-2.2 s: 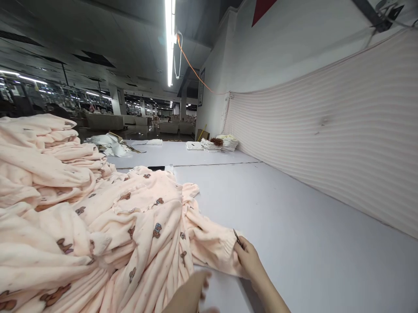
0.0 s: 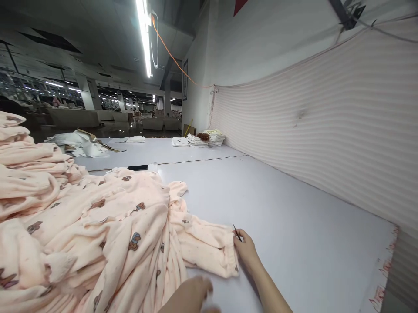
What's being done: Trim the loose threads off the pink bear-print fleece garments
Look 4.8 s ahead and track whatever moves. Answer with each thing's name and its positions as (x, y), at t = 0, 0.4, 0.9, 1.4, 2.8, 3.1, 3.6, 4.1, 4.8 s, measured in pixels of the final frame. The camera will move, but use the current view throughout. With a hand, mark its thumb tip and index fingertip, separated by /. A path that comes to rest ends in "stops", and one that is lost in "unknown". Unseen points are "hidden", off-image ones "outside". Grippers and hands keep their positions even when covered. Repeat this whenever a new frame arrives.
black thread snips: (238, 234) (229, 251) (232, 260) (227, 274) (221, 273) (223, 274) (237, 258) (238, 253) (225, 269)
left hand: (215, 287)/(214, 275) (217, 292)/(216, 268) (212, 277)/(206, 259) (193, 278)/(194, 255) (199, 263)/(204, 269) (200, 264)/(205, 270) (205, 282)/(202, 294) unknown
right hand: (234, 236)/(232, 236) (235, 258)/(227, 238) (223, 258)/(220, 264) (223, 274)/(221, 266) (216, 273)/(211, 267) (216, 272)/(211, 267) (231, 262)/(224, 253) (232, 254)/(231, 264) (222, 272)/(217, 266)

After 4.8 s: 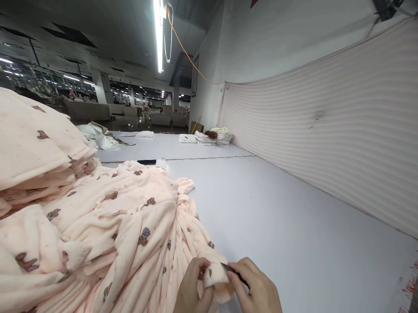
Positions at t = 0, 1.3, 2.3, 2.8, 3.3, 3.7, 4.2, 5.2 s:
black thread snips: (234, 273) (242, 268) (201, 188) (211, 231) (251, 286) (244, 307) outside (232, 265)
pink bear-print fleece garment: (150, 243) hidden (146, 221) (146, 231) (143, 267) (142, 273) (142, 272) (141, 261)
right hand: (231, 276)/(226, 269) (232, 264)/(231, 267) (195, 190)/(196, 189) (213, 230)/(210, 233) (247, 286)/(241, 279) (240, 306)/(235, 295) outside/(215, 305) (225, 265)/(221, 269)

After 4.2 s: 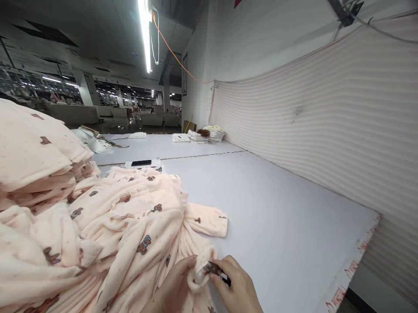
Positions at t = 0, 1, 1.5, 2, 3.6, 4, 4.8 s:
black thread snips: (219, 272) (222, 238) (213, 228) (209, 251) (205, 250) (206, 260) (215, 258)
pink bear-print fleece garment: (149, 247) (147, 241) (147, 241) (145, 243) (144, 245) (145, 245) (138, 260)
left hand: (199, 257)/(211, 260) (207, 254)/(204, 240) (198, 239)/(201, 241) (187, 240)/(193, 238) (187, 245)/(194, 242) unknown
right hand: (215, 272)/(209, 266) (217, 239)/(214, 243) (211, 230)/(211, 230) (205, 251)/(198, 242) (200, 249)/(194, 244) (197, 260)/(198, 270) (204, 255)/(203, 261)

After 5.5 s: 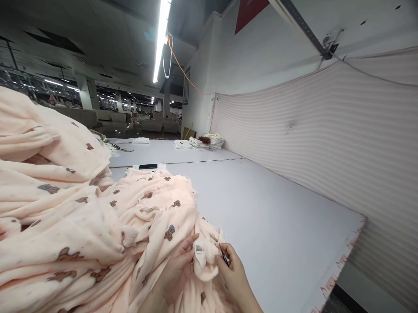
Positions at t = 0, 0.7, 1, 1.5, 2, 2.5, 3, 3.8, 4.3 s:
black thread snips: (224, 256) (224, 223) (216, 208) (205, 187) (216, 189) (219, 187) (221, 185) (211, 187) (200, 192)
pink bear-print fleece garment: (168, 238) (177, 222) (179, 211) (181, 195) (175, 196) (184, 196) (187, 192) (179, 197) (174, 199)
left hand: (196, 249)/(198, 234) (219, 227)/(212, 215) (210, 214)/(210, 215) (201, 190)/(200, 187) (205, 193)/(204, 191) unknown
right hand: (215, 253)/(215, 250) (219, 222)/(217, 224) unknown

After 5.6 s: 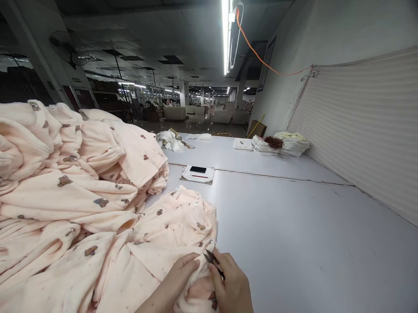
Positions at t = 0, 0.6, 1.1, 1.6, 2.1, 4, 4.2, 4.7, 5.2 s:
black thread snips: (215, 264) (231, 271) (221, 278) (201, 247) (205, 290) (214, 294) (213, 288) (209, 232) (219, 234)
pink bear-print fleece garment: (173, 265) (170, 282) (160, 301) (146, 299) (153, 290) (161, 283) (162, 281) (165, 272) (177, 249)
left hand: (201, 260)/(210, 260) (202, 294)/(214, 280) outside outside (176, 290)/(172, 288) (189, 301)/(197, 302) (195, 306)/(196, 309) (188, 272)/(189, 258) (193, 261)/(198, 258)
right hand: (216, 263)/(211, 253) (220, 267)/(226, 272) (214, 279)/(217, 277) (195, 245)/(195, 237) (195, 304)/(192, 291) (204, 296)/(199, 290) (208, 291)/(202, 293) (201, 231)/(200, 229) (215, 232)/(216, 233)

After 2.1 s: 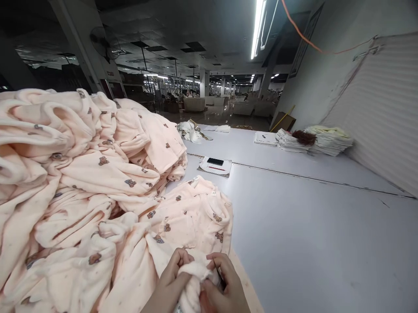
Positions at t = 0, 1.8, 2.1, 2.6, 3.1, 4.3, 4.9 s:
black thread snips: (220, 276) (230, 283) (228, 276) (225, 223) (235, 227) (231, 260) (227, 261)
pink bear-print fleece garment: (173, 265) (180, 261) (180, 259) (183, 251) (193, 233) (187, 254) (181, 274)
left hand: (193, 270)/(190, 268) (204, 283)/(213, 286) (210, 288)/(211, 291) (204, 257)/(205, 244) (209, 247)/(213, 245) (203, 249)/(214, 247) (209, 296)/(207, 281)
right hand: (211, 287)/(208, 275) (219, 282)/(215, 275) (224, 278)/(217, 279) (218, 221)/(216, 219) (231, 224)/(232, 225) (222, 259)/(220, 249) (216, 260)/(221, 263)

